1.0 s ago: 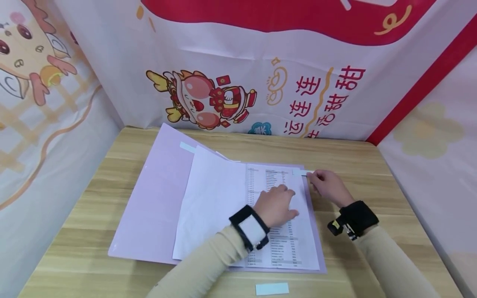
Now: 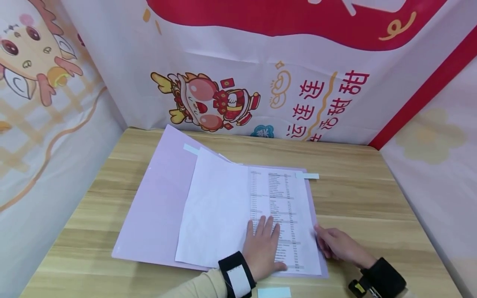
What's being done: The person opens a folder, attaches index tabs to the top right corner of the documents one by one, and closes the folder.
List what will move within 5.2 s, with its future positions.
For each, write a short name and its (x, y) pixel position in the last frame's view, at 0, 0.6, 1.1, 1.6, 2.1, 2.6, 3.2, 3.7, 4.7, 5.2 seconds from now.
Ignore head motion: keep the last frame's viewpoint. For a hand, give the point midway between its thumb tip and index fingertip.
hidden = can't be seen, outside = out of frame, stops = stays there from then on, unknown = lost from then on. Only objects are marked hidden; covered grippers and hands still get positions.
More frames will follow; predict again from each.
printed sheet of paper: (283, 217) (283, 218) (282, 217) (284, 215) (278, 204) (247, 211) (220, 214) (217, 215) stops
left hand: (279, 245) (277, 240) (292, 253) (295, 254) (270, 235) (230, 236) (203, 253) (194, 263) (203, 249) (203, 252)
right hand: (313, 236) (310, 232) (303, 227) (301, 217) (305, 206) (276, 197) (240, 202) (231, 209) (231, 204) (229, 204)

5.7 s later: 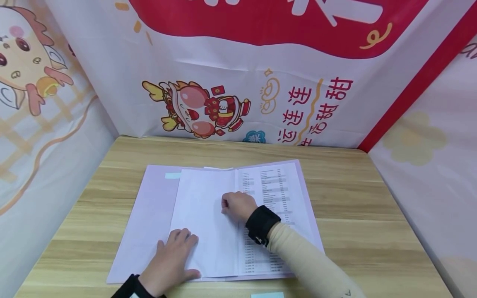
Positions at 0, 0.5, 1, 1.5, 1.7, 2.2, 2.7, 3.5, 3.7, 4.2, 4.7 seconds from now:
pad of light blue index tabs: (268, 295) (268, 295) (268, 295) (268, 295) (268, 295) (268, 295) (268, 295) (264, 295) (265, 294) (266, 293) (271, 281)
left hand: (197, 259) (195, 253) (194, 243) (210, 241) (219, 241) (241, 248) (248, 265) (244, 267) (245, 267) (246, 266) (247, 260)
right hand: (221, 210) (220, 209) (225, 199) (247, 208) (261, 219) (273, 277) unknown

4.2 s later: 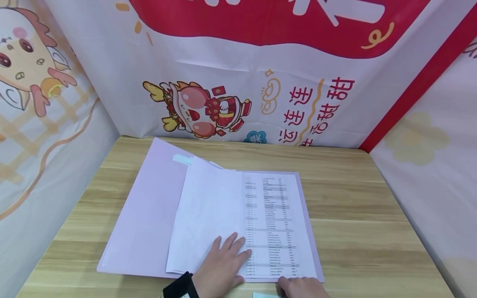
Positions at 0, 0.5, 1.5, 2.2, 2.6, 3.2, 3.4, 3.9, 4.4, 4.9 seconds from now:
pad of light blue index tabs: (265, 296) (271, 284) (269, 250) (266, 247) (266, 248) (264, 247) (265, 247) (264, 240) (260, 249) (260, 247)
left hand: (246, 268) (247, 262) (254, 248) (253, 246) (253, 247) (250, 250) (251, 249) (255, 248) (259, 249) (255, 250)
right hand: outside (280, 287) (275, 255) (273, 250) (273, 249) (270, 249) stops

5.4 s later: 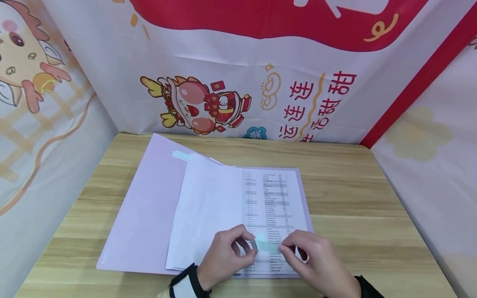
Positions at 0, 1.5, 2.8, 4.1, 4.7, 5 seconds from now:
pad of light blue index tabs: (257, 245) (256, 261) (270, 286) (265, 289) stops
light blue index tab: (271, 248) (290, 238) (292, 226) (299, 173) stops
left hand: (253, 247) (258, 262) (269, 283) (275, 172) (281, 183) (285, 183)
right hand: (275, 251) (300, 243) (299, 228) (305, 174) stops

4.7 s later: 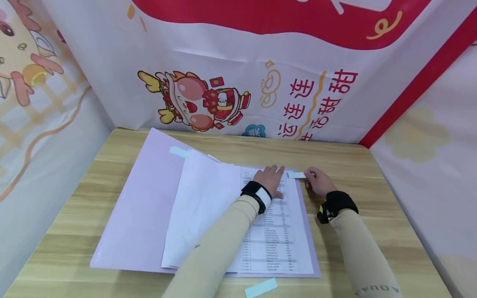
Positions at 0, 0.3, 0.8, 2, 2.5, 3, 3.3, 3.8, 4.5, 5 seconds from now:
right hand: (301, 175) (302, 175) (301, 175) (301, 175) (302, 176) (297, 176) (291, 176) stops

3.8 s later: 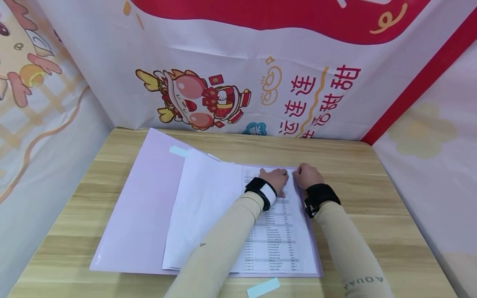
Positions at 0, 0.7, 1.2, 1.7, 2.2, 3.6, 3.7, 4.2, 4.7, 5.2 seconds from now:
left hand: (282, 187) (282, 188) (283, 188) (282, 189) (281, 188) (285, 211) (286, 218) (286, 240) (283, 242) (280, 239)
right hand: (293, 175) (295, 176) (294, 174) (293, 174) (292, 176) (298, 176) (300, 178) (305, 206) (308, 233) (305, 235)

